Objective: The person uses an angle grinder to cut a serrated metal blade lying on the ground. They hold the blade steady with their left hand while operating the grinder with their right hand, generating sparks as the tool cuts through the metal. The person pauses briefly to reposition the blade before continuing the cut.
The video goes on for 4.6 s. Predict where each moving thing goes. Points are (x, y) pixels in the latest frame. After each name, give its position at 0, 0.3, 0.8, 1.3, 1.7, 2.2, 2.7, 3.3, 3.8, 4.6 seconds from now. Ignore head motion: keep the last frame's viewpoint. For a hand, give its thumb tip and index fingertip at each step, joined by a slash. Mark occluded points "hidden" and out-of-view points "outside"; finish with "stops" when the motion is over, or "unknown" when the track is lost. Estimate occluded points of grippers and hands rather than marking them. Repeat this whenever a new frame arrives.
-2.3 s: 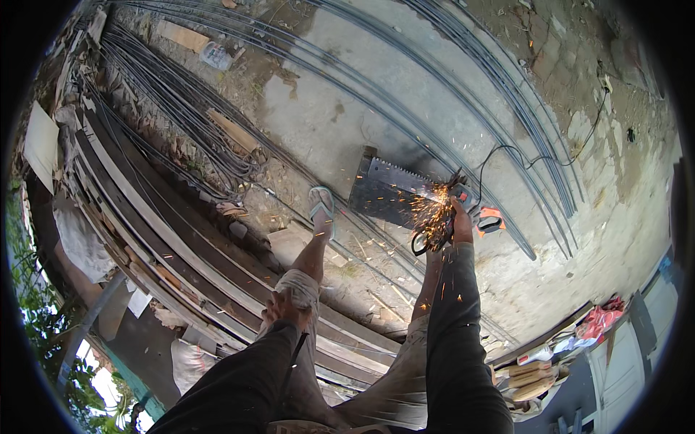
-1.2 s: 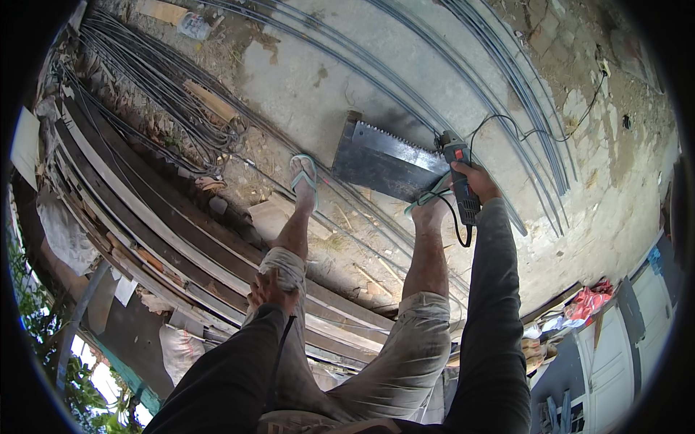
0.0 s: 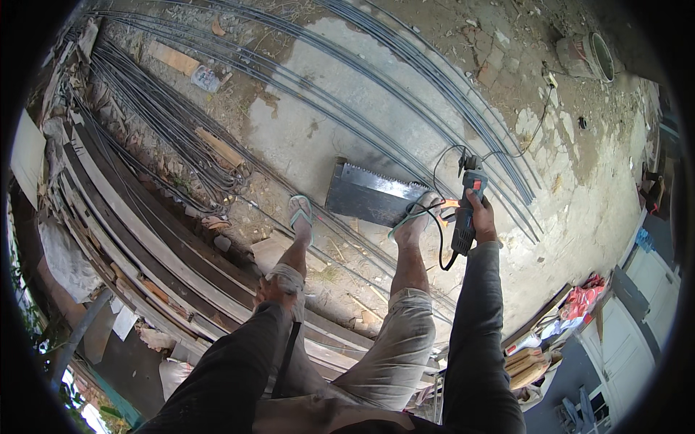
corded angle grinder: (469, 204) (523, 253) (537, 343) (521, 391) (527, 392) (530, 344) (514, 334) (516, 336) (541, 332) (573, 284)
left hand: (296, 295)/(276, 274) (266, 286)/(251, 262) (190, 306)/(182, 288) (143, 243)/(147, 233) (202, 270)/(205, 254) (287, 370)/(285, 361) outside outside outside/(395, 428) (516, 400)/(517, 387)
right hand: (474, 192)/(469, 198) (545, 247)/(526, 244) (553, 338)/(545, 331) (534, 390)/(533, 384) (533, 389)/(535, 386) (516, 356)/(529, 350) (505, 345)/(517, 337) (505, 348)/(517, 340) (530, 345)/(541, 336) (569, 301)/(577, 286)

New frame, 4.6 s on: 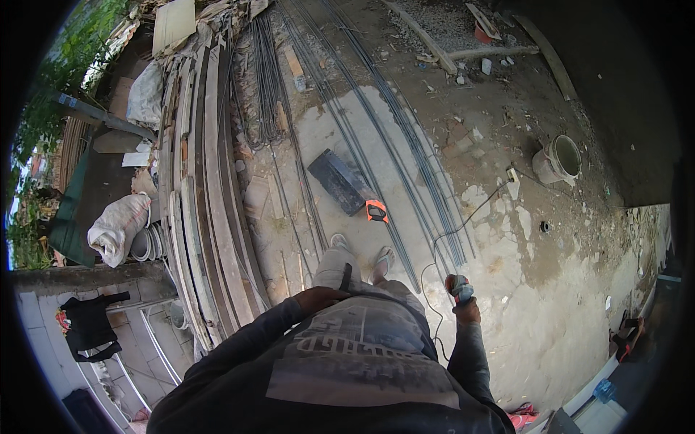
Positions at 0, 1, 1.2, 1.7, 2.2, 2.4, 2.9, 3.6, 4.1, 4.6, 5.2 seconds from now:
corded angle grinder: (462, 292) (465, 315) (465, 313) (469, 303) (471, 298) (470, 298) (457, 310) (457, 282) (447, 254) (437, 262) (434, 256)
left hand: (337, 304)/(346, 296) (327, 414)/(331, 405) (325, 406)/(324, 398) (374, 381)/(393, 371) (362, 291)/(361, 286) (328, 273)/(326, 270) (362, 214)/(364, 212) (280, 248)/(280, 251) (372, 227)/(364, 228) (374, 218)/(374, 220) (361, 207)/(356, 200)
right hand: (455, 311)/(469, 302) (462, 334)/(476, 320) (463, 334)/(477, 319) (467, 323)/(480, 309) (465, 315)/(478, 307) (462, 315)/(474, 310) (442, 321)/(457, 321) (450, 300)/(466, 291) (440, 263)/(452, 258) (433, 270)/(442, 265) (429, 263)/(437, 259)

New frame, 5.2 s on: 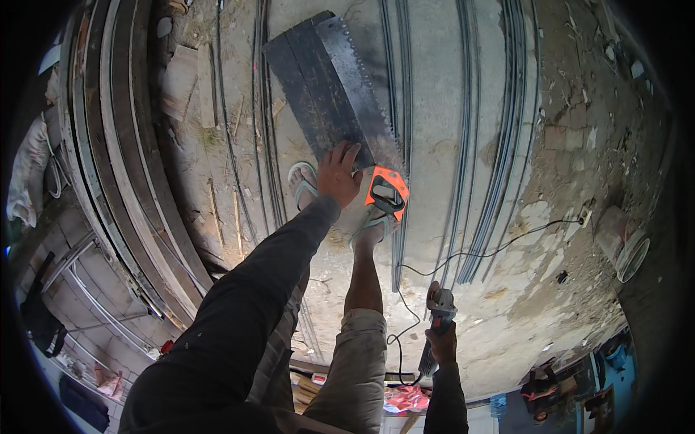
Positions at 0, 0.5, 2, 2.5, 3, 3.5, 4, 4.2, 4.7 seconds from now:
corded angle grinder: (440, 320) (449, 354) (449, 403) (463, 405) (468, 431) (479, 292) (514, 233) (547, 183) (517, 192)
left hand: (360, 175)/(356, 153) (253, 314)/(252, 296) (193, 315)/(173, 293) (292, 399)/(281, 361) outside/(389, 404) (456, 398)/(422, 347) (450, 382)/(436, 315) (448, 380)/(441, 319) (524, 305)/(509, 283)
right hand: (426, 332)/(441, 324) (430, 371)/(454, 360) (422, 416)/(444, 402) (435, 418)/(455, 401) outside/(478, 409) (521, 292)/(468, 283) (515, 195)/(505, 203) (564, 149)/(537, 169) (558, 160)/(508, 183)

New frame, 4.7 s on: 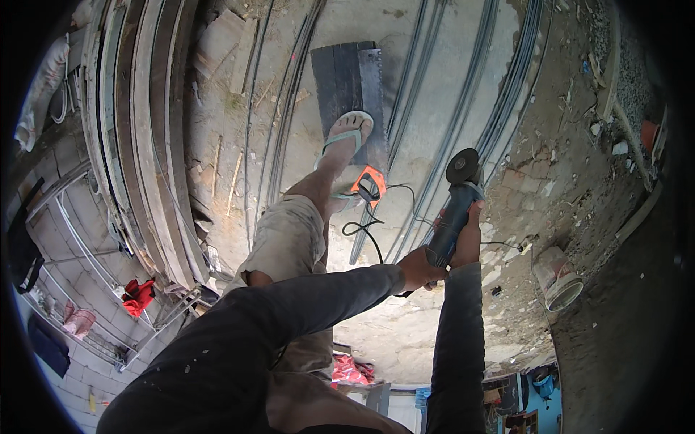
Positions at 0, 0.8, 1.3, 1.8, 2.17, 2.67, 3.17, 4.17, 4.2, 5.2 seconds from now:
corded angle grinder: (455, 213) (450, 200) (419, 157) (415, 151) (415, 154) stops
left hand: (446, 277)/(440, 264) (425, 302)/(411, 272) (447, 282)/(428, 271) (450, 276)/(432, 267) (449, 282)/(430, 273) (445, 287)/(427, 276) stops
right hand: (484, 203)/(452, 206) (450, 178)/(447, 188) (406, 147)/(423, 151) (403, 143)/(419, 147) (402, 145)/(417, 152) (402, 150)/(416, 155) stops

